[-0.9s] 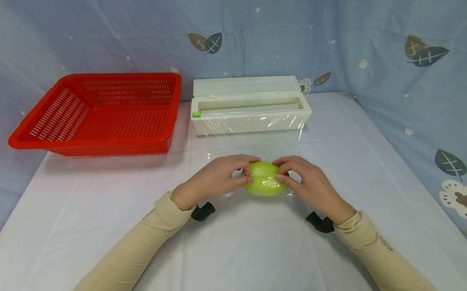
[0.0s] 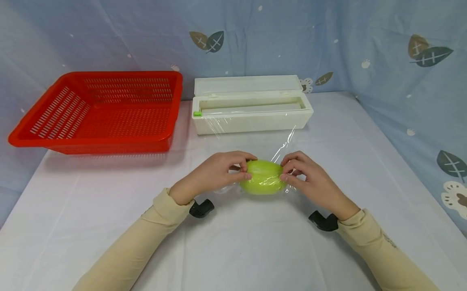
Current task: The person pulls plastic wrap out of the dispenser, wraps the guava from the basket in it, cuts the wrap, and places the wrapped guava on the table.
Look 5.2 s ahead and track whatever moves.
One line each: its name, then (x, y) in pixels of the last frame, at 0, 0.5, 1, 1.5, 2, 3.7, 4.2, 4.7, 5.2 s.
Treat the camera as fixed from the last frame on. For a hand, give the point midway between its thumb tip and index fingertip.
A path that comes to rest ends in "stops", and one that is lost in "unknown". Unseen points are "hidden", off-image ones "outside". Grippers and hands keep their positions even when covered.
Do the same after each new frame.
green guava: (263, 177) (262, 177) (261, 176) (262, 175) (261, 175) (260, 172) (259, 168) (260, 167) (258, 165)
left hand: (246, 178) (243, 174) (242, 166) (241, 161) (239, 160) (238, 160) (238, 159) (238, 150) (241, 150)
right hand: (281, 180) (282, 170) (282, 167) stops

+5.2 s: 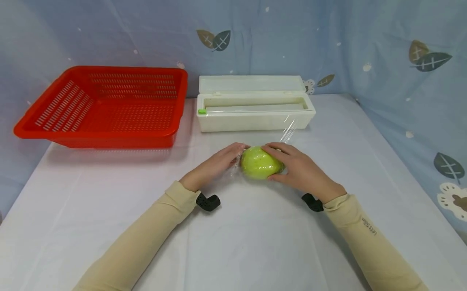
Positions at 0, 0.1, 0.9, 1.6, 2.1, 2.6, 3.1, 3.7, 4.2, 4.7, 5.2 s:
green guava: (263, 162) (263, 161) (263, 158) (262, 156) (260, 154) (258, 152) (258, 153) (262, 152) (260, 149) (259, 147) (257, 144)
clear plastic wrap sheet: (258, 137) (259, 137) (258, 134) (258, 133) (257, 132) (257, 131) (257, 132) (260, 130) (260, 128) stops
left hand: (246, 148) (246, 148) (247, 150) (245, 149) (249, 155) (247, 156) (244, 148) (257, 152) (251, 151) (251, 150) (251, 147)
right hand: (265, 166) (265, 164) (266, 157) (266, 150) (266, 148) (264, 149) (261, 156) (263, 154) (263, 146) (264, 145) (266, 142)

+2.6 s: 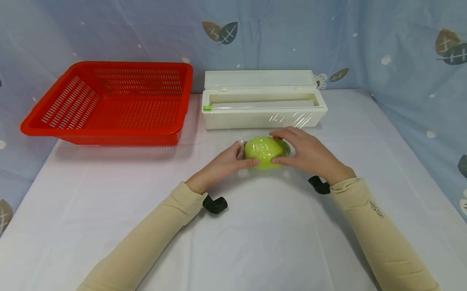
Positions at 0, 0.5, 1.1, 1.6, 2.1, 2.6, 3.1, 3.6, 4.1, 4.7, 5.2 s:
green guava: (266, 153) (265, 154) (270, 152) (267, 149) (266, 146) (264, 144) (264, 140) stops
clear plastic wrap sheet: (264, 130) (265, 131) (268, 129) (267, 127) (266, 125) (265, 123) (265, 122) (263, 121) (261, 120) stops
left hand: (253, 156) (250, 148) (264, 152) (258, 151) (258, 150) (258, 147) (255, 143) (255, 142) (254, 144) (237, 143) (229, 143)
right hand: (271, 149) (268, 157) (270, 154) (270, 146) (272, 145) (274, 142) (274, 138) (271, 138) (258, 137) stops

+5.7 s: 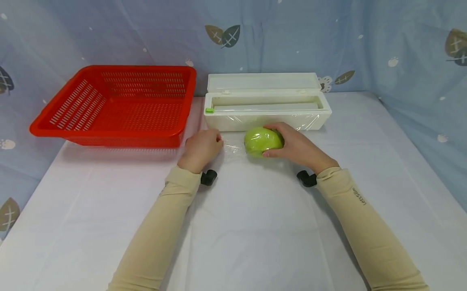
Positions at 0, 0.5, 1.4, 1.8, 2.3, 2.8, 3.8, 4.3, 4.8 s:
clear plastic wrap sheet: (262, 124) (263, 125) (266, 124) (267, 123) (267, 122) (269, 121) (269, 122) (271, 124) (272, 124)
left hand: (217, 142) (229, 129) (246, 127) (252, 125) (256, 123) (270, 136) stops
right hand: (263, 140) (263, 141) (264, 142) (264, 141) (263, 141) (263, 138) (264, 136) (285, 141) (300, 136)

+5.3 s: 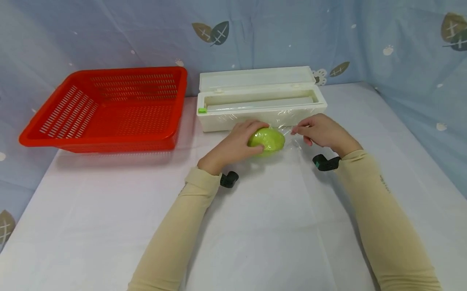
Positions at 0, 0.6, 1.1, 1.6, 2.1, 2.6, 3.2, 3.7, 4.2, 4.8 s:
left hand: (265, 136) (266, 137) (266, 137) (264, 135) (259, 127) (261, 132) (259, 136) (237, 121) (207, 105) (202, 104)
right hand: (292, 131) (282, 119) (275, 117) (268, 120) (264, 120) (256, 133) (256, 139) stops

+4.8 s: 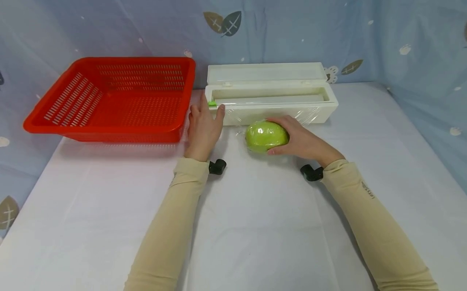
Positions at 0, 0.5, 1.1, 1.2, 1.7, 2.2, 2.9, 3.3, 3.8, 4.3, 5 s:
small green slide cutter: (212, 103) (218, 103) (221, 104) (221, 103) (223, 104) (224, 104) (225, 104) (226, 104) (227, 103) stops
left hand: (210, 98) (216, 97) (216, 97) (216, 97) (217, 99) (220, 100) (217, 103) (221, 105) (222, 105) (227, 108) (227, 105)

